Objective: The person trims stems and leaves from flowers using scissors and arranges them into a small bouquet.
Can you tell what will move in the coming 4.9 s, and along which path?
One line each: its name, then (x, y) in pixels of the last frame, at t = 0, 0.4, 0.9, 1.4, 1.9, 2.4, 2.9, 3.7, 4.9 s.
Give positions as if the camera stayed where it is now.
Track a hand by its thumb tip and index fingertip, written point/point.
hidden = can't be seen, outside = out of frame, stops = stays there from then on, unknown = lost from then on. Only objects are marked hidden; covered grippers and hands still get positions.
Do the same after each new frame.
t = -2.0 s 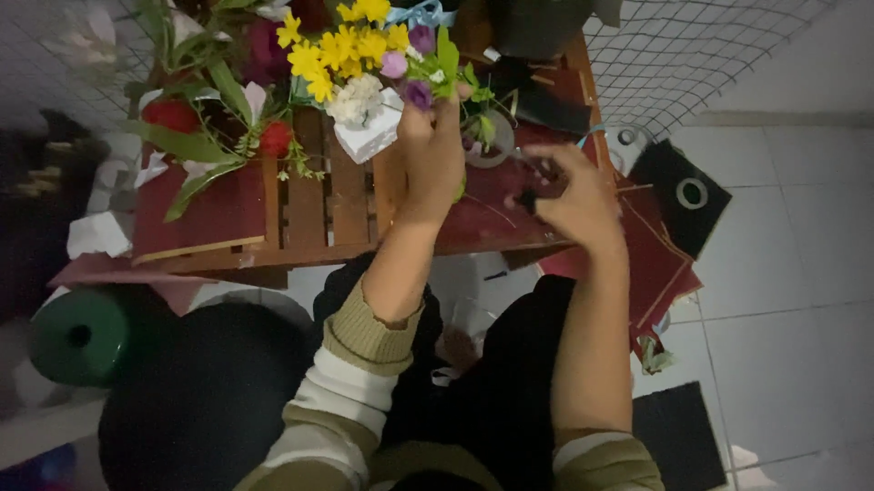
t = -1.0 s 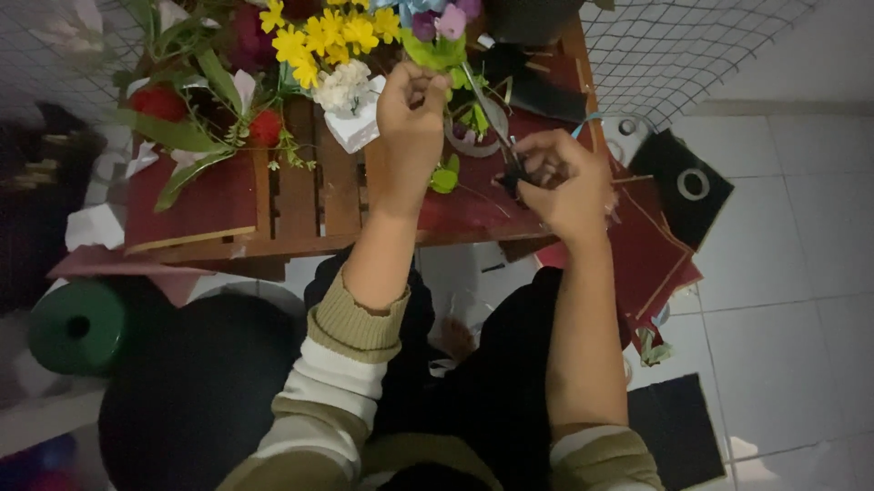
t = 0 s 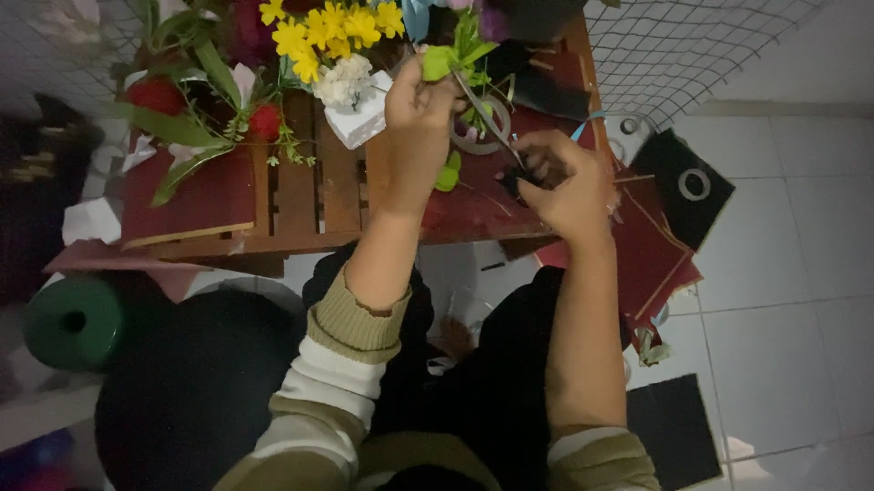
purple flower sprig with green leaves: (464, 41) (458, 33) (453, 30) (454, 39) (450, 39) (485, 56) (476, 52) (482, 38) (507, 39)
black-handled scissors: (501, 139) (499, 154) (514, 142) (505, 146) (520, 139) (520, 143) (518, 147) (507, 154) (501, 163)
left hand: (450, 86)/(451, 50) (446, 70)/(440, 53) (441, 72)/(440, 49) (445, 73)/(446, 56) (445, 69)/(451, 57) (467, 90)/(474, 87) (459, 88)/(469, 72) (465, 81)/(475, 68) (456, 79)/(470, 71)
right hand: (522, 185)/(523, 153) (527, 192)/(520, 157) (524, 182)/(529, 147) (518, 181)/(519, 147) (528, 179)/(533, 144) (535, 178)/(531, 145) (535, 186)/(527, 149) (514, 182)/(519, 175) (497, 123)/(496, 121)

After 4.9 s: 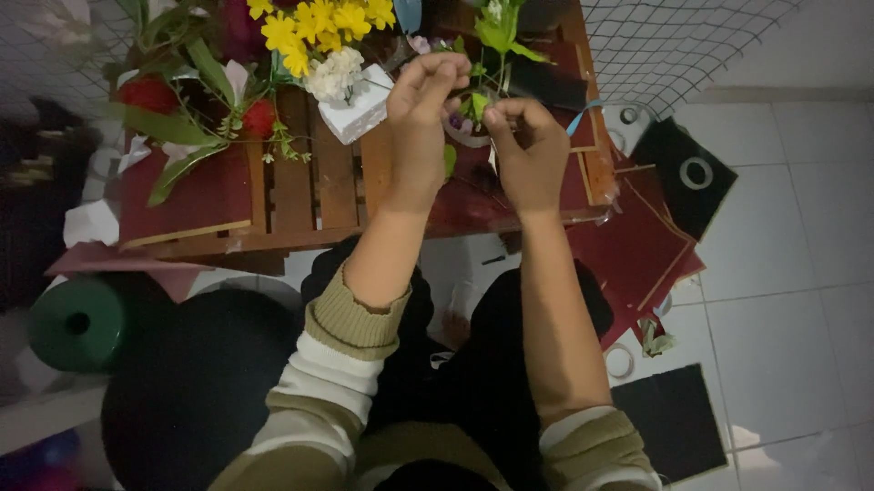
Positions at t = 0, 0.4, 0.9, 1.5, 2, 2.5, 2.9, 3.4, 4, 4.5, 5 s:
purple flower sprig with green leaves: (498, 30) (482, 46) (487, 57) (486, 52) (513, 70) (519, 77) (524, 69) (513, 62) (490, 51) (521, 91) (523, 99)
left hand: (447, 72)/(461, 64) (486, 88)/(489, 80) (479, 94)/(487, 70) (474, 96)/(484, 77) (494, 108)/(504, 105) (492, 112)/(509, 112) (496, 108)/(502, 103) (490, 107)/(502, 85) (483, 95)/(488, 68) (497, 123)/(508, 88) (500, 114)/(510, 101)
right hand: (490, 116)/(490, 114) (484, 124)/(482, 124) (501, 120)/(532, 73) (510, 111)/(509, 100) (488, 113)/(521, 76) (524, 112)/(528, 99) (551, 98)/(549, 95) (518, 116)/(540, 89) (508, 120)/(499, 123) (530, 124)/(525, 101) (534, 112)/(535, 102)

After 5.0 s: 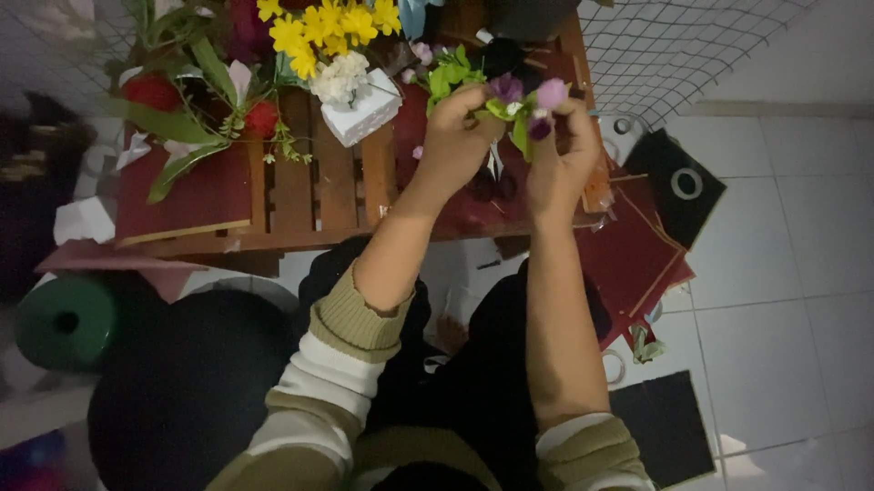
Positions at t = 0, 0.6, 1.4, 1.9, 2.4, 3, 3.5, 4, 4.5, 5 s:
purple flower sprig with green leaves: (526, 104) (534, 109) (559, 102) (533, 99) (525, 88) (515, 85) (481, 65) (478, 59) (525, 93) (495, 74)
left hand: (503, 118)/(513, 105) (506, 117)/(514, 101) (493, 118)/(521, 88) (516, 134)/(523, 99) (522, 130)/(529, 111) (496, 116)/(502, 71) (483, 101)/(485, 74) (483, 99)/(480, 75) (497, 115)/(506, 99) (481, 113)/(491, 102)
right hand: (536, 117)/(538, 107) (536, 119)/(542, 100) (548, 121)/(555, 103) (548, 107)/(540, 111) (550, 109)/(540, 127) (534, 113)/(509, 115) (506, 123)/(494, 144) (546, 107)/(501, 129) (531, 118)/(507, 124) (511, 121)/(499, 139)

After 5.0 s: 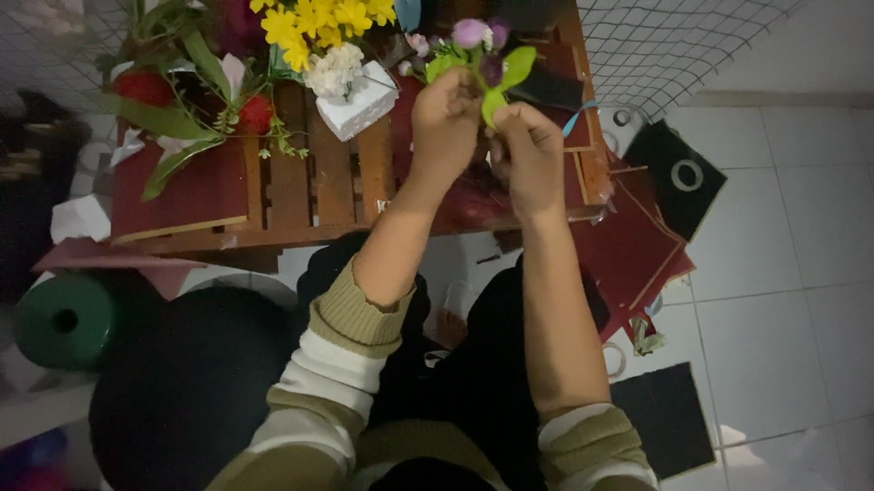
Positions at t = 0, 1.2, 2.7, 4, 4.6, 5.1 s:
purple flower sprig with green leaves: (489, 65) (537, 95) (441, 41) (424, 39) stops
black-handled scissors: (490, 159) (490, 159) (521, 121) (481, 134) (484, 135) (498, 135)
left hand: (476, 106)/(485, 94) (508, 119)/(523, 107) (451, 74)/(450, 61) (447, 69)/(446, 64) (447, 70)/(445, 53) (447, 67)/(444, 54)
right hand: (505, 114)/(494, 132) (546, 119)/(545, 101) (521, 165)/(530, 134) (458, 170)/(488, 125) (457, 163)/(489, 129) (466, 163)/(502, 126)

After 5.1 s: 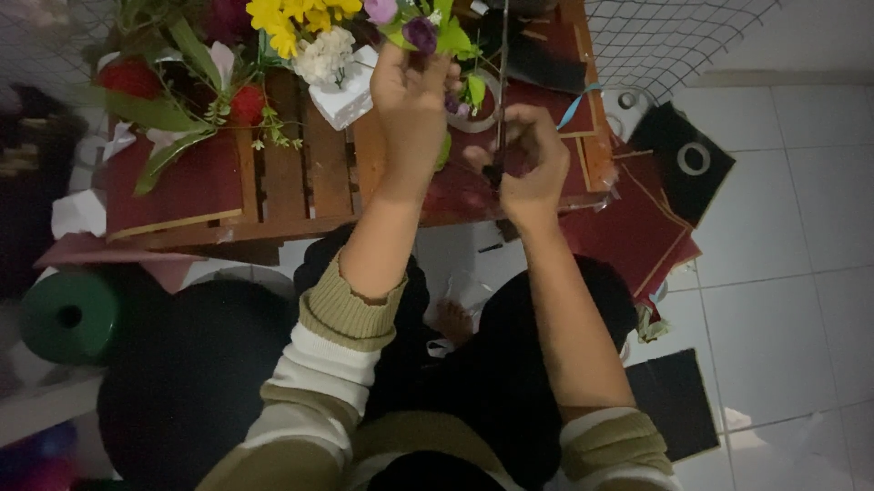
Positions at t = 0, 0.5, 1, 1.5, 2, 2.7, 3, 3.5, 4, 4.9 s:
purple flower sprig with green leaves: (423, 25) (440, 34) (448, 39) (448, 39) (445, 37) (454, 40) (455, 40) (456, 40) (449, 37) (458, 39)
left hand: (445, 54)/(442, 40) (458, 67)/(451, 50) (464, 69)/(458, 58) (462, 65)/(457, 58) (458, 62)/(454, 61) (463, 68)/(459, 52) (463, 70)/(460, 52) (463, 67)/(459, 51) (457, 75)/(455, 57) (465, 64)/(462, 45)

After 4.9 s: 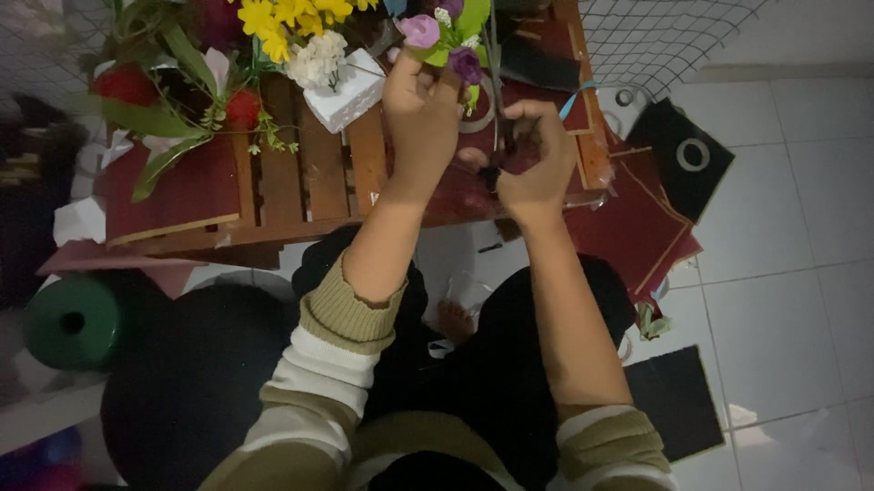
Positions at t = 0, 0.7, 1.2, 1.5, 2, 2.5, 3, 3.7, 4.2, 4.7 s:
purple flower sprig with green leaves: (451, 40) (458, 43) (455, 40) (450, 37) (459, 44) (466, 52) (531, 85) (530, 77) (457, 67) (441, 87)
black-handled scissors: (497, 123) (507, 124) (498, 124) (497, 124) (523, 126) (510, 125) (607, 94) (596, 100) (557, 105) (531, 118)
left hand: (458, 65)/(455, 45) (467, 70)/(459, 43) (466, 69)/(457, 45) (459, 67)/(457, 48) (470, 70)/(462, 51) (465, 76)/(462, 47) (513, 103)/(513, 94) (516, 119)/(513, 85) (498, 85)/(496, 72) (491, 80)/(485, 65)
right hand: (460, 155)/(508, 116) (465, 150)/(508, 110) (465, 153)/(506, 115) (466, 150)/(503, 119) (496, 144)/(526, 105) (494, 147)/(518, 114) (567, 103)/(583, 71) (550, 103)/(581, 81) (547, 107)/(539, 85) (509, 155)/(538, 127)

